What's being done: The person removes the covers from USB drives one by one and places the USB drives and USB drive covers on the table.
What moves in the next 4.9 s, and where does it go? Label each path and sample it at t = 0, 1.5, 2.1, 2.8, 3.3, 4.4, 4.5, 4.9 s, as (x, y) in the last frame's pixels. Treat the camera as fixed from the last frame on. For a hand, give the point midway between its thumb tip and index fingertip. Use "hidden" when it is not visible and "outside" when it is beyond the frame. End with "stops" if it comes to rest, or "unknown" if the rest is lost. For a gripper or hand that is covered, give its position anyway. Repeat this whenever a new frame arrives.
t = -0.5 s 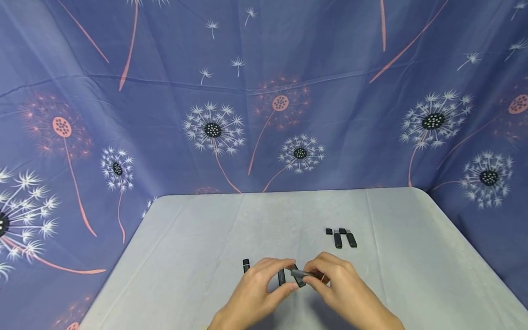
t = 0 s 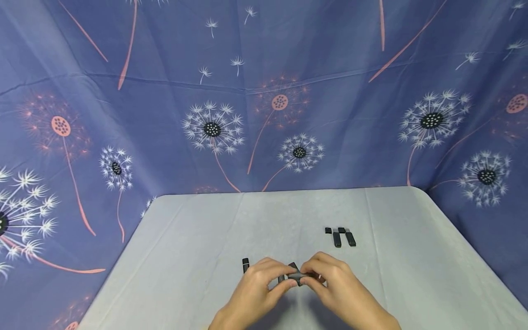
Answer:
gray USB drive: (304, 277) (308, 278) (308, 279) (308, 283) (309, 284) (347, 254) (346, 255) (346, 250)
gray USB cover: (291, 276) (294, 278) (295, 278) (294, 282) (295, 284) (261, 263) stops
left hand: (303, 282) (305, 285) (306, 287) (304, 290) (305, 292) (268, 266) stops
right hand: (304, 282) (304, 284) (305, 286) (305, 289) (306, 290) (356, 260) stops

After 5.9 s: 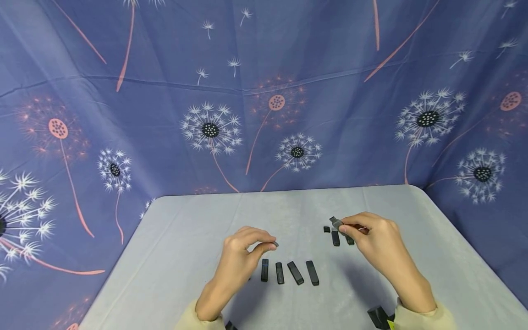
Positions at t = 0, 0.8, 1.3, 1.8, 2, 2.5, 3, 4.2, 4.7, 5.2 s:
gray USB drive: (337, 224) (330, 212) (327, 211) (327, 213) (327, 214) (327, 216) (326, 218) (322, 233) stops
gray USB cover: (276, 244) (286, 229) (289, 225) (290, 223) (290, 223) (291, 223) (292, 222) (302, 228) (306, 232) (307, 232)
left hand: (281, 247) (292, 232) (296, 227) (297, 224) (296, 223) (297, 224) (299, 223) (309, 228) (314, 231) (315, 231)
right hand: (346, 228) (339, 214) (335, 212) (335, 214) (335, 216) (335, 217) (334, 218) (330, 233) (327, 237) (327, 237)

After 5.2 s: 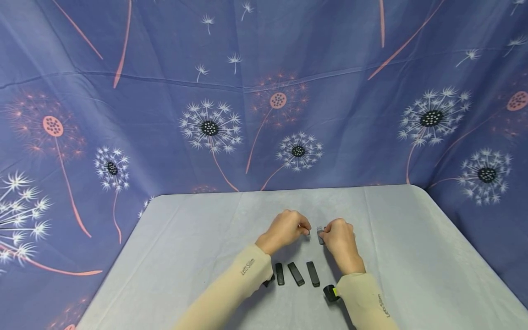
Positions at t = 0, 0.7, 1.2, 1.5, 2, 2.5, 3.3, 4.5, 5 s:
left hand: (316, 232) (319, 232) (323, 229) (322, 227) (321, 227) (321, 227) (305, 235) (287, 265) (280, 278)
right hand: (329, 238) (330, 239) (329, 239) (329, 238) (330, 238) (340, 234) (347, 242) (326, 262) (317, 273)

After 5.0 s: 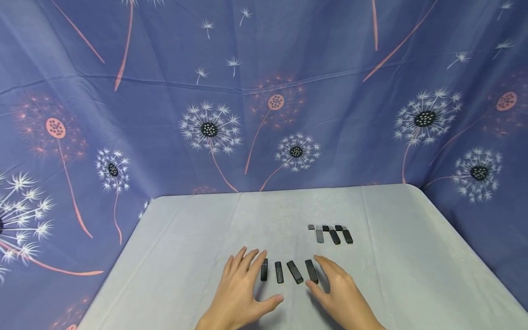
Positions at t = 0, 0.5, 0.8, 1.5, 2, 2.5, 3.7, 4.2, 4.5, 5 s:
black USB drive: (313, 273) (313, 273) (312, 273) (311, 270) (311, 270) (311, 271) (330, 266) (333, 263) (326, 264) (309, 265)
black USB cover: (309, 262) (309, 262) (309, 263) (309, 263) (308, 263) (307, 264) (323, 259) (324, 257) (317, 259) (299, 261)
left hand: (279, 275) (281, 284) (287, 285) (301, 283) (303, 282) (297, 280) (315, 283) (315, 273) (309, 265) (295, 256)
right hand: (316, 270) (316, 277) (317, 276) (317, 274) (314, 276) (318, 280) (331, 270) (335, 268) (327, 269) (309, 271)

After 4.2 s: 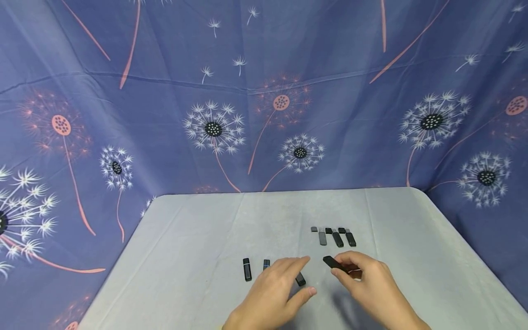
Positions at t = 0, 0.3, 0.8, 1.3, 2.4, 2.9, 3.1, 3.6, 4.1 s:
black USB drive: (337, 266) (330, 267) (313, 268) (302, 269) (293, 274) (299, 278) (300, 278) (303, 275) (307, 280)
black USB cover: (328, 259) (321, 262) (303, 264) (290, 266) (279, 268) (283, 269) (285, 269) (289, 268) (290, 272)
left hand: (319, 276) (313, 268) (299, 258) (299, 265) (294, 275) (296, 276) (297, 276) (300, 271) (303, 277)
right hand: (339, 271) (331, 272) (313, 274) (299, 276) (289, 280) (293, 282) (294, 282) (295, 279) (293, 285)

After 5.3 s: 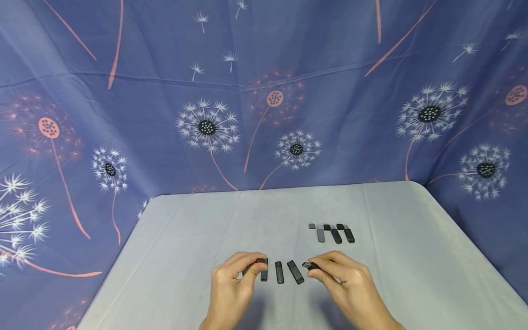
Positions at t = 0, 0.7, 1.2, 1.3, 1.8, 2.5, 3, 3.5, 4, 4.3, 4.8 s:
black USB drive: (312, 266) (307, 264) (306, 267) (306, 267) (311, 263) (318, 237) (321, 225) (318, 216) (316, 213) (315, 214) (312, 217)
black USB cover: (262, 261) (271, 261) (273, 262) (274, 263) (274, 261) (277, 240) (285, 226) (289, 221) (291, 215) stops
left hand: (275, 264) (279, 263) (279, 264) (279, 265) (279, 264) (283, 243) (289, 228) (295, 221) (298, 215) stops
right hand: (310, 271) (313, 266) (314, 271) (313, 270) (318, 268) (324, 241) (328, 227) (324, 215) (322, 212) (322, 213) (318, 218)

